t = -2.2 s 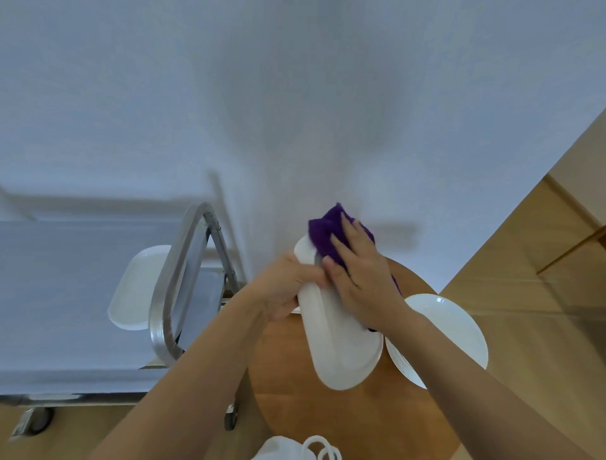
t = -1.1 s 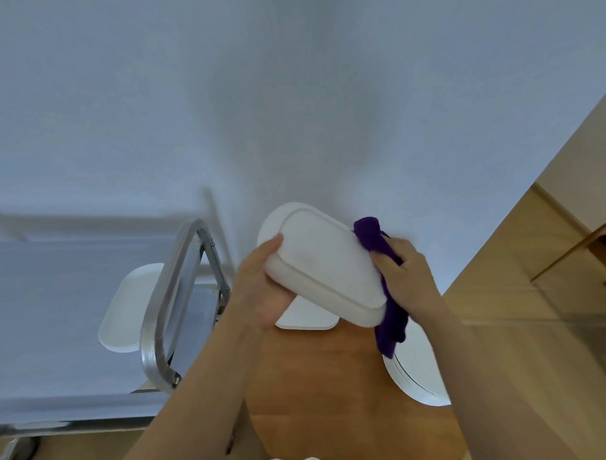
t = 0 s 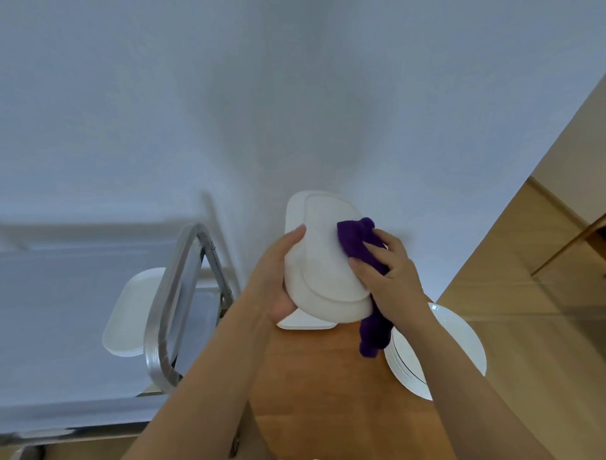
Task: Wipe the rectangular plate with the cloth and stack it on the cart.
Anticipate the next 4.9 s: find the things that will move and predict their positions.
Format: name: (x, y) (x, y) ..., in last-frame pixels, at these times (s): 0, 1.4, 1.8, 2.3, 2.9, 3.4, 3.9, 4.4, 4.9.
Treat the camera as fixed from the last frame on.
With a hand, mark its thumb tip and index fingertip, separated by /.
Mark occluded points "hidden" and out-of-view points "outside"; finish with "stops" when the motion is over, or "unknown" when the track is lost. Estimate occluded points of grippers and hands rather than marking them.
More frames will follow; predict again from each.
purple cloth: (365, 261) (363, 294) (332, 304) (354, 300) (339, 270) (343, 295) (339, 313) (321, 344) (256, 323)
white rectangular plate: (327, 256) (318, 261) (298, 236) (324, 268) (345, 268) (293, 269) (302, 266) (257, 257) (99, 263)
left hand: (310, 232)/(331, 234) (281, 229)/(299, 238) (314, 210)/(281, 216) (312, 232)/(310, 213) (285, 234)/(312, 227) (248, 221)/(269, 218) (263, 224)/(281, 217) (202, 235)/(210, 232) (13, 298)/(23, 292)
right hand: (349, 255)/(349, 236) (348, 227)/(344, 242) (311, 261)/(316, 263) (365, 249)/(362, 244) (282, 251)/(295, 218) (320, 344)/(314, 298) (338, 283)/(345, 256) (305, 298)/(306, 296) (249, 276)/(250, 284)

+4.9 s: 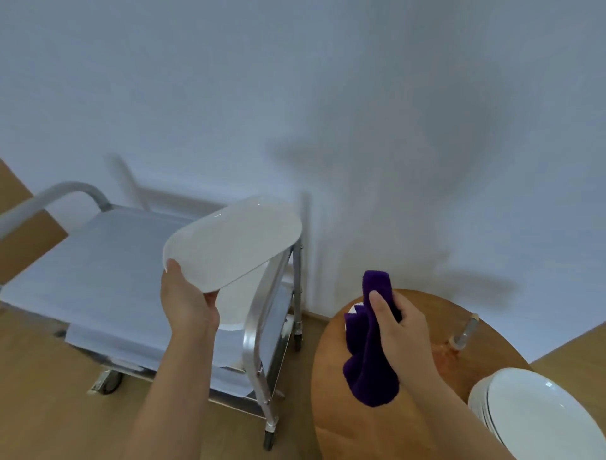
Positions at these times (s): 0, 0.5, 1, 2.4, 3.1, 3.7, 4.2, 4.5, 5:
purple cloth: (369, 343) (290, 316) (281, 307) (377, 367) (385, 384) (382, 385) (383, 373) (402, 362) (461, 392)
white rectangular plate: (233, 243) (220, 281) (238, 287) (233, 288) stops
white rectangular plate: (380, 332) (380, 332) (380, 332) (380, 332) (380, 332) (380, 332) (377, 321) (377, 317) (419, 332)
left hand: (174, 258)/(179, 254) (194, 297)/(188, 299) (208, 310)/(214, 317) (342, 325)/(337, 332) (347, 331)/(346, 336) (348, 327)/(342, 327) (343, 317)/(339, 313) (341, 300)/(342, 303) (369, 305)/(372, 308)
right hand: (371, 294)/(367, 301) (290, 270)/(289, 277) (283, 265)/(282, 274) (386, 336)/(405, 332) (392, 357)/(406, 354) (389, 359)/(404, 356) (392, 348)/(404, 345) (419, 339)/(422, 337) (450, 333)/(486, 324)

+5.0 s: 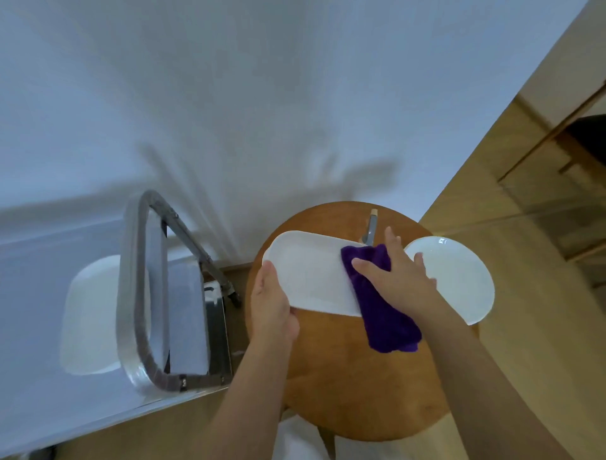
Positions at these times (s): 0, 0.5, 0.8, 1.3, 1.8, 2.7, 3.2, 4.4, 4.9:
purple cloth: (381, 304) (399, 253) (434, 269) (355, 227) (355, 250) (358, 263) (364, 253) (459, 307) (385, 257)
white rectangular plate: (324, 273) (360, 271) (381, 270) (396, 253) (373, 248) (366, 232) (382, 264) (369, 285) (354, 260)
left hand: (268, 261)/(274, 260) (284, 255)/(290, 249) (311, 248)/(321, 246) (281, 220)/(307, 215) (275, 203)/(303, 213) (316, 221)/(344, 238) (324, 251)/(316, 226) (312, 282)/(316, 247) (342, 260)/(336, 239)
right hand: (355, 253)/(384, 224) (394, 250)/(392, 222) (352, 237)/(355, 208) (315, 268)/(310, 207) (322, 322)/(311, 261) (361, 305)/(345, 289) (362, 297)/(352, 258) (428, 233)/(396, 241) (365, 267)/(391, 231)

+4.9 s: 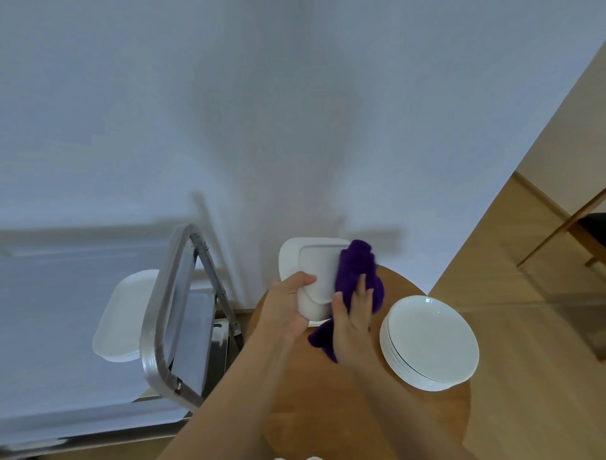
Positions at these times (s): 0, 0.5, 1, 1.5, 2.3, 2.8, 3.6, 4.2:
purple cloth: (352, 286) (364, 284) (321, 283) (368, 301) (408, 295) (345, 261) (331, 256) (342, 291)
white rectangular plate: (320, 277) (331, 289) (325, 317) (325, 290) (343, 305) (322, 274) (312, 260) (296, 259)
left hand: (316, 281)/(316, 267) (314, 294)/(324, 272) (323, 297)/(335, 283) (303, 286)/(313, 262) (296, 249)/(339, 278) (300, 241)/(328, 247) (317, 257)/(339, 254) (270, 240)/(283, 242)
right hand: (335, 291)/(360, 268) (359, 261)/(363, 241) (313, 254)/(302, 233) (363, 253)/(351, 249) (372, 249)/(372, 264) (345, 249)/(338, 235) (332, 228)/(331, 205) (330, 242)/(327, 248)

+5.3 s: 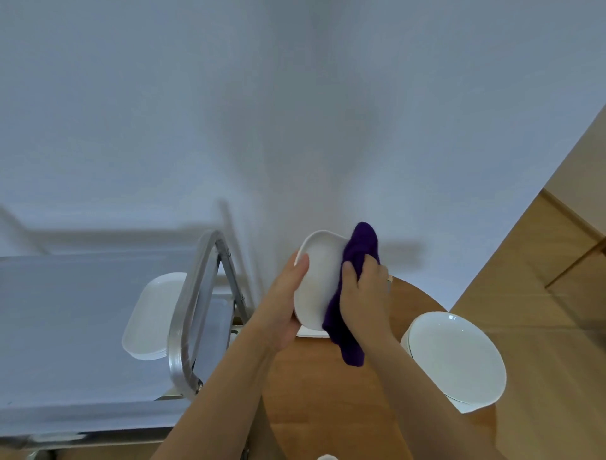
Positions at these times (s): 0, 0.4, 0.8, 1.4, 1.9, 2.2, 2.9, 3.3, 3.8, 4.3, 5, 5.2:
purple cloth: (348, 289) (293, 302) (327, 298) (253, 301) (213, 303) (211, 311) (222, 314) (272, 321) (321, 350) (322, 352) (337, 333) (344, 317)
white rectangular plate: (329, 280) (318, 268) (274, 268) (141, 282) (146, 314) (156, 314) stops
white rectangular plate: (312, 331) (312, 331) (312, 331) (312, 331) (312, 331) (312, 331) (312, 331) (312, 331) (312, 331) (312, 331) (313, 298) (314, 292)
left hand: (310, 252)/(323, 247) (271, 246)/(307, 256) (215, 243)/(251, 239) (69, 301)/(86, 300) (126, 342)/(117, 340) (141, 340)/(131, 341) (135, 337)/(135, 358) (240, 294)/(236, 307) (289, 323)/(283, 333) (291, 321)/(288, 328) (295, 310)/(293, 309) (294, 297)/(296, 299)
right hand: (349, 260)/(352, 262) (282, 282)/(276, 276) (320, 280)/(319, 267) (245, 269)/(247, 260) (201, 274)/(204, 264) (200, 284)/(204, 274) (212, 288)/(215, 277) (267, 291)/(274, 283) (319, 330)/(330, 322) (320, 332)/(332, 325) (337, 314)/(349, 306) (351, 294)/(356, 290)

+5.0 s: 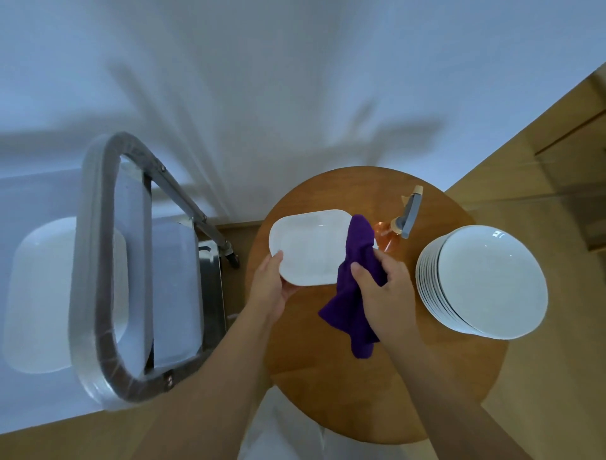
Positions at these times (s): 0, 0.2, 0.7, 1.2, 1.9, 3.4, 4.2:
purple cloth: (355, 289) (372, 275) (410, 293) (413, 258) (486, 241) (467, 221) outside
white rectangular plate: (317, 248) (330, 259) (458, 301) (487, 297) (440, 196) (558, 227) (568, 116)
left hand: (284, 250)/(280, 246) (285, 245)/(288, 247) (344, 254)/(361, 262) (352, 249)/(378, 228) (372, 219)/(379, 180) (443, 190)/(509, 193) (428, 104)/(333, 82)
right hand: (355, 263)/(368, 246) (383, 241)/(387, 228) (418, 252)/(438, 195) (430, 214)/(466, 116) (542, 198)/(570, 167) (466, 207)/(527, 104) unknown

